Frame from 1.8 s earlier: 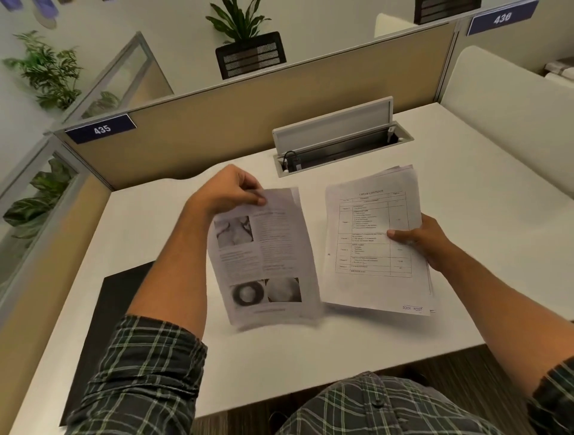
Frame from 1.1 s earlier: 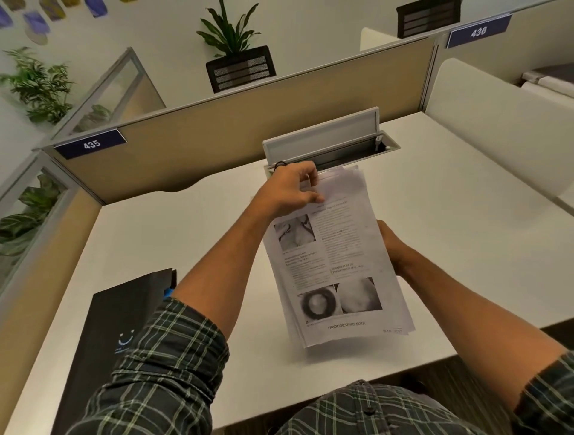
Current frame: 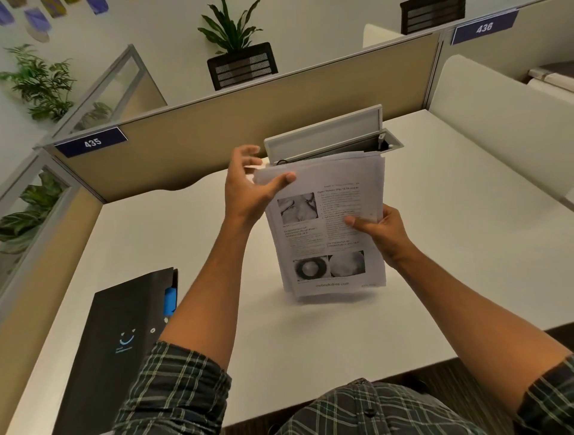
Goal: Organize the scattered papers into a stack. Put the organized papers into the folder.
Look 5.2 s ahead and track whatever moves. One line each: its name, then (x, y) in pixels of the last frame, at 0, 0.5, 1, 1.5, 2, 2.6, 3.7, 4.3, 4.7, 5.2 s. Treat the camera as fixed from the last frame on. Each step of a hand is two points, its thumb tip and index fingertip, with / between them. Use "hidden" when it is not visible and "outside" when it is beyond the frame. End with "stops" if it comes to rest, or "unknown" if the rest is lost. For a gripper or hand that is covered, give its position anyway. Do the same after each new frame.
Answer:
printed sheet with photos: (323, 229) (328, 242) (328, 235) (327, 231) (311, 208) hidden hidden hidden hidden hidden
stack of printed papers: (325, 226) (328, 236) (328, 230) (327, 225) (316, 205) (304, 211) (321, 242) (322, 270) (322, 272) (309, 272)
left hand: (295, 172)/(262, 151) (311, 255)/(306, 227) (314, 245)/(308, 219) (315, 244)/(307, 230) (316, 218)/(279, 213) (289, 209)/(287, 200) (300, 239)/(295, 236) (293, 276)/(280, 271) (293, 273)/(280, 266) (215, 266)/(207, 256)
right hand: (347, 218)/(348, 206) (351, 238)/(347, 214) (345, 240)/(345, 214) (343, 248)/(344, 229) (334, 220)/(331, 213) (329, 215)/(367, 175) (338, 225)/(345, 219) (348, 262)/(350, 244) (349, 263)/(355, 243) (258, 259)/(255, 247)

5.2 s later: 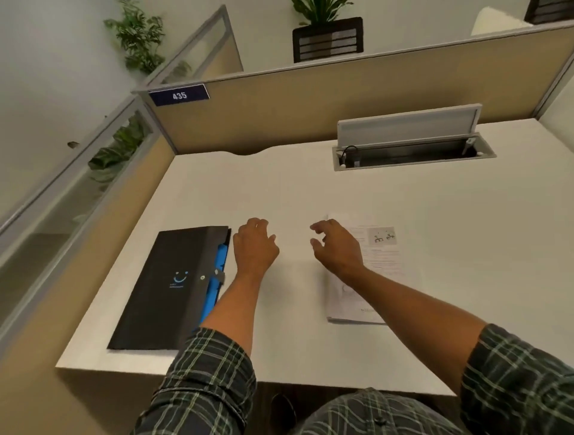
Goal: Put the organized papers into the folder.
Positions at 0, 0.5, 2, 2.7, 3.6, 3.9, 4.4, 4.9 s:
black and blue expanding folder: (175, 285) (175, 285) (236, 242) (289, 252) stops
left hand: (270, 235)/(264, 224) (208, 269)/(196, 262) (213, 213)/(210, 205) (276, 223)/(274, 221) (274, 222)/(274, 209) stops
right hand: (313, 239)/(312, 226) (231, 272)/(236, 255) (277, 212)/(276, 211) (367, 204)/(373, 213) (377, 263)/(408, 260) (379, 263)/(400, 260) (382, 261)/(403, 255) (381, 266)/(392, 256)

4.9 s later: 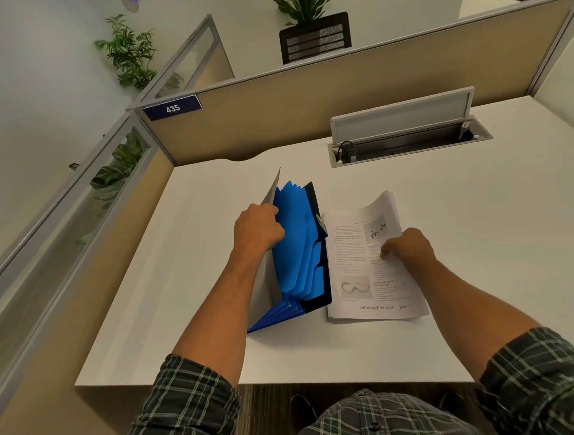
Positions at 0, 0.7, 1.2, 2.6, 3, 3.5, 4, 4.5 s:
stack of printed papers: (370, 260) (368, 253) (372, 159) (289, 227) (296, 221) (284, 233) (293, 213) (304, 225)
black and blue expanding folder: (290, 252) (287, 251) (282, 254) (283, 258) (293, 259) (304, 247) (314, 223) (322, 234)
left hand: (272, 224)/(274, 210) (267, 221)/(269, 202) (260, 222)/(265, 200) (268, 217)/(267, 198) (272, 213)/(273, 194) (269, 211)/(270, 192) (268, 200)/(268, 175) (291, 205)/(291, 192)
right hand: (385, 258)/(395, 247) (381, 243)/(380, 227) (388, 168)/(399, 150) (289, 200)/(298, 178) (290, 192)/(299, 161) (281, 218)/(287, 202) (320, 176)/(331, 140) (329, 190)/(330, 168)

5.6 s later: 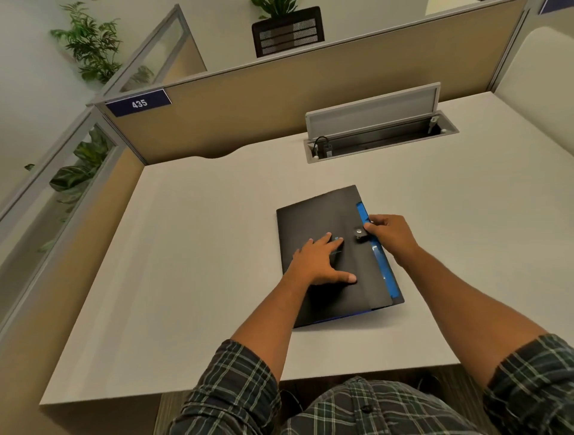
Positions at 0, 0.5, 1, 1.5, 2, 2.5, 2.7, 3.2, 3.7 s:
black and blue expanding folder: (335, 256) (333, 260) (333, 259) (332, 258) (327, 259) (295, 214) (275, 190) (266, 173) (267, 169)
left hand: (356, 279)/(340, 236) (353, 296)/(341, 246) (354, 297)/(341, 246) (355, 295)/(340, 245) (312, 261)/(277, 254) (270, 225)/(261, 216) (247, 201)/(240, 194) (261, 210)/(246, 189) (259, 211)/(248, 194)
right hand: (365, 226)/(370, 220) (360, 248)/(366, 242) (352, 248)/(370, 243) (352, 246)/(376, 237) (358, 241)/(376, 259) (326, 213)/(338, 204) (307, 188)/(316, 179) (282, 186)/(295, 171) (288, 202)/(290, 186)

